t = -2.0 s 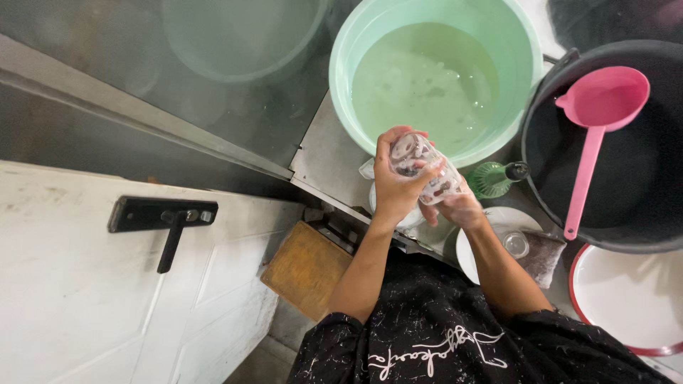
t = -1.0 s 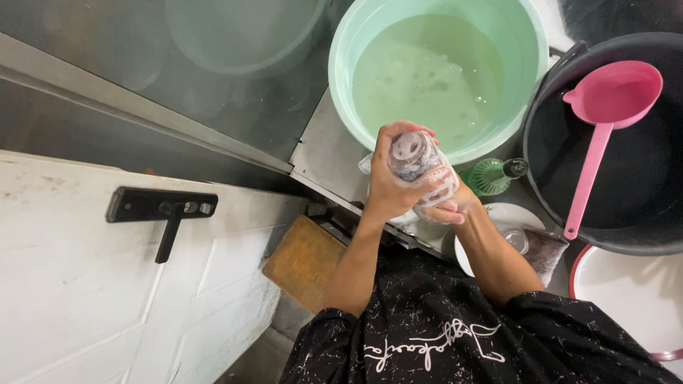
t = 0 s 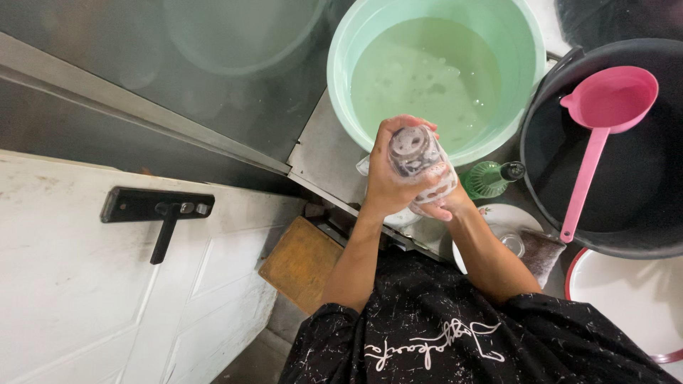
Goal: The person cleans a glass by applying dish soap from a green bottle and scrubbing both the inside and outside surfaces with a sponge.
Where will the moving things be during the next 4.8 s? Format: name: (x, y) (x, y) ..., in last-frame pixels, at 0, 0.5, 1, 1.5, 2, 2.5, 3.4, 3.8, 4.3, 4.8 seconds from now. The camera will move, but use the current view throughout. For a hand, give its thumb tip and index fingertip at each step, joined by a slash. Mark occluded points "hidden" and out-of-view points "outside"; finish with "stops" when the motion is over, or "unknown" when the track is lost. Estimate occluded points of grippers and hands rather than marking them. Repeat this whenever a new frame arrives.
clear drinking glass: (422, 164) (412, 170) (411, 173) (411, 174) (406, 171) (403, 172) (399, 152) (407, 159) (397, 156) (398, 150)
dark soapy sponge: (414, 157) (405, 164) (404, 165) (405, 165) (400, 163) (402, 163) (390, 144) (403, 150) (393, 150) hidden
left hand: (441, 171)/(417, 124) (426, 182)/(409, 130) (425, 185)/(407, 134) (425, 185)/(408, 134) (422, 186)/(400, 131) (419, 186)/(403, 131) (416, 147)/(384, 115) (426, 162)/(405, 121) (419, 158)/(392, 120) (438, 186)/(380, 117)
right hand: (416, 169)/(413, 138) (408, 199)/(405, 149) (405, 202)/(403, 153) (404, 203)/(402, 152) (402, 203)/(403, 142) (418, 180)/(400, 148) (385, 183)/(378, 142) (407, 161)/(402, 129) (416, 183)/(389, 161) (396, 199)/(400, 202)

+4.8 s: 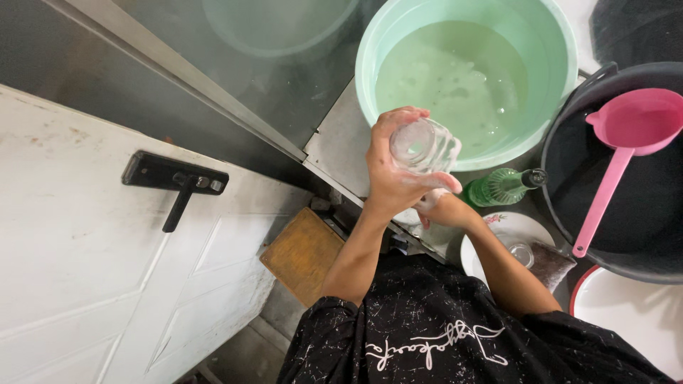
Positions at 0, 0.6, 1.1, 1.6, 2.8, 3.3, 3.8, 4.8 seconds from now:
clear drinking glass: (424, 147) (430, 148) (432, 162) (421, 156) (433, 151) (434, 155) (437, 153) (439, 157)
left hand: (460, 186)/(409, 112) (475, 179)/(419, 118) (433, 228)/(409, 121) (398, 186)/(392, 116) (460, 156)/(426, 119) (460, 160)/(429, 121) (465, 161)/(435, 121) (463, 165)/(434, 125)
right hand: (408, 201)/(412, 205) (425, 206)/(420, 205) (422, 195)/(424, 168) (430, 205)/(414, 168) (440, 202)/(419, 139) (439, 201)/(421, 140) (445, 196)/(429, 131) (442, 206)/(423, 147)

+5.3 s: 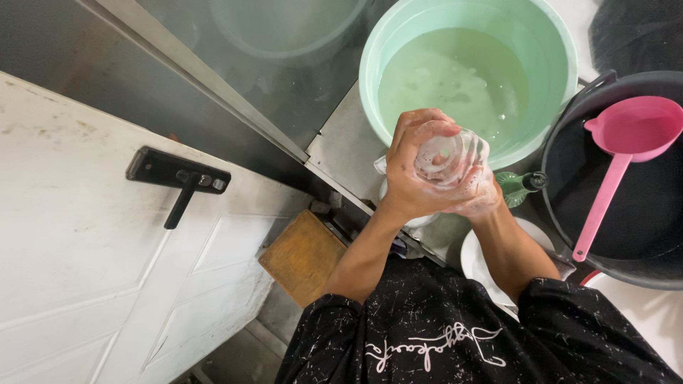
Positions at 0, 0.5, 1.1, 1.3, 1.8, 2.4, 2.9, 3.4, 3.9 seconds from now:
clear drinking glass: (451, 159) (450, 161) (450, 161) (451, 160) (439, 144) (458, 137) (476, 148) (483, 147) (490, 140)
left hand: (477, 168)/(451, 126) (475, 167)/(450, 129) (467, 167)/(444, 125) (469, 167)/(448, 124) (488, 170)/(434, 121) (499, 172)/(454, 117) (519, 168)/(476, 115) (514, 176)/(499, 128) (474, 140)/(488, 122)
right hand: (428, 185)/(435, 142) (449, 204)/(439, 157) (447, 198)/(437, 157) (445, 202)/(426, 162) (433, 170)/(437, 162) (492, 140)/(467, 131) (533, 193)/(479, 121) (533, 159)/(492, 126) (540, 130)/(494, 118)

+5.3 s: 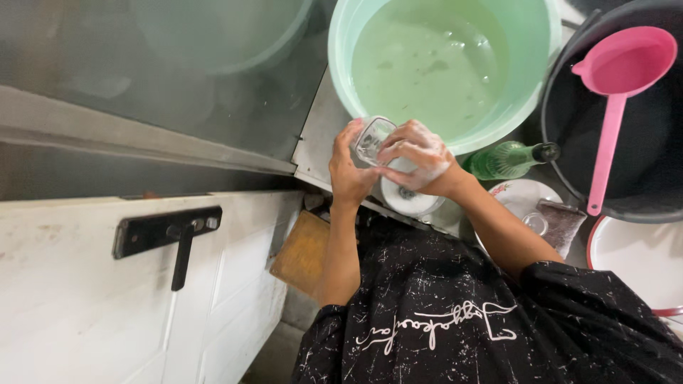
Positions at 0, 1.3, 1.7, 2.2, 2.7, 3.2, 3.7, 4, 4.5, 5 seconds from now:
clear drinking glass: (378, 142) (401, 156) (426, 164) (435, 170) (435, 171) (421, 159) (426, 154) (429, 146) (415, 143) (438, 126)
left hand: (392, 160)/(360, 126) (413, 161)/(370, 143) (433, 168)/(395, 154) (444, 164)/(401, 164) (435, 167)/(404, 167) (433, 159)/(394, 139) (439, 183)/(419, 147) (429, 156)/(429, 141) (427, 161)/(403, 142) (438, 176)/(405, 128)
right hand: (380, 169)/(385, 158) (425, 179)/(431, 128) (418, 156)/(411, 129) (452, 126)/(417, 126) (447, 126)/(419, 131) (516, 192)/(492, 136) (461, 165)/(450, 145) (431, 186)/(421, 157) (442, 183)/(427, 167) (478, 134)/(434, 156)

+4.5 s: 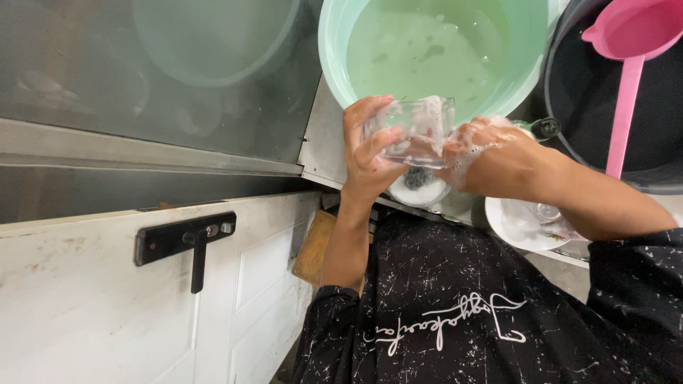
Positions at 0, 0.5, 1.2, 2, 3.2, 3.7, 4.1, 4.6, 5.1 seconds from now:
clear drinking glass: (411, 131) (433, 112) (434, 132) (394, 157) (398, 163) (407, 158) (408, 154) (410, 152) (405, 140)
dark soapy sponge: (416, 178) (416, 178) hidden hidden (419, 165) (423, 161) (427, 156) (425, 147) (449, 142)
left hand: (426, 149)/(397, 131) (436, 162)/(396, 117) (462, 173)/(428, 124) (419, 167)/(392, 136) (413, 173)/(401, 145) (416, 171)/(409, 142) (423, 163)/(409, 136) (433, 154)/(412, 130) (437, 151)/(414, 120)
right hand: (445, 170)/(428, 154) (477, 117)/(434, 143) (494, 112)/(423, 115) (415, 186)/(420, 183) (425, 171)/(413, 158) (424, 169)/(416, 156) (421, 165)/(419, 151) (421, 151)/(418, 136) (436, 150)/(438, 132)

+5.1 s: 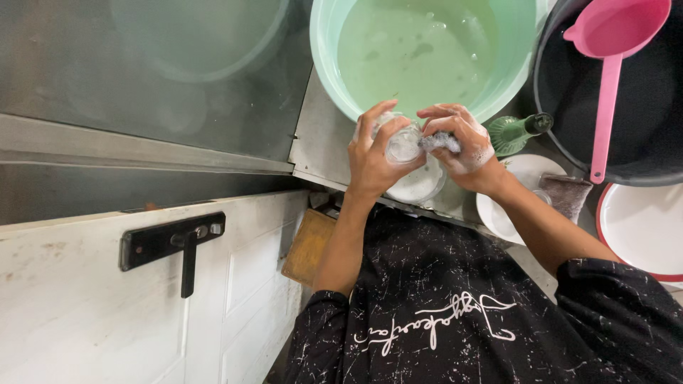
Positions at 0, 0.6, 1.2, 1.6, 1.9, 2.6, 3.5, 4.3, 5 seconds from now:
clear drinking glass: (397, 140) (400, 150) (404, 148) (407, 149) (403, 146) (397, 148) (442, 150) (410, 124) (357, 124)
dark soapy sponge: (441, 142) (424, 161) (434, 148) (426, 145) (434, 155) (430, 149) (471, 152) (458, 144) (431, 133)
left hand: (429, 151)/(406, 120) (424, 165)/(409, 126) (433, 159)/(406, 124) (435, 156)/(412, 126) (433, 156)/(405, 124) (427, 148)/(398, 123) (464, 159)/(454, 127) (423, 121)/(405, 92) (329, 107)/(370, 92)
right hand: (429, 149)/(430, 132) (425, 168)/(416, 150) (433, 151)/(431, 133) (424, 152)/(416, 136) (433, 156)/(429, 141) (431, 151)/(424, 134) (463, 154)/(468, 136) (447, 144)/(447, 135) (425, 138)/(428, 119)

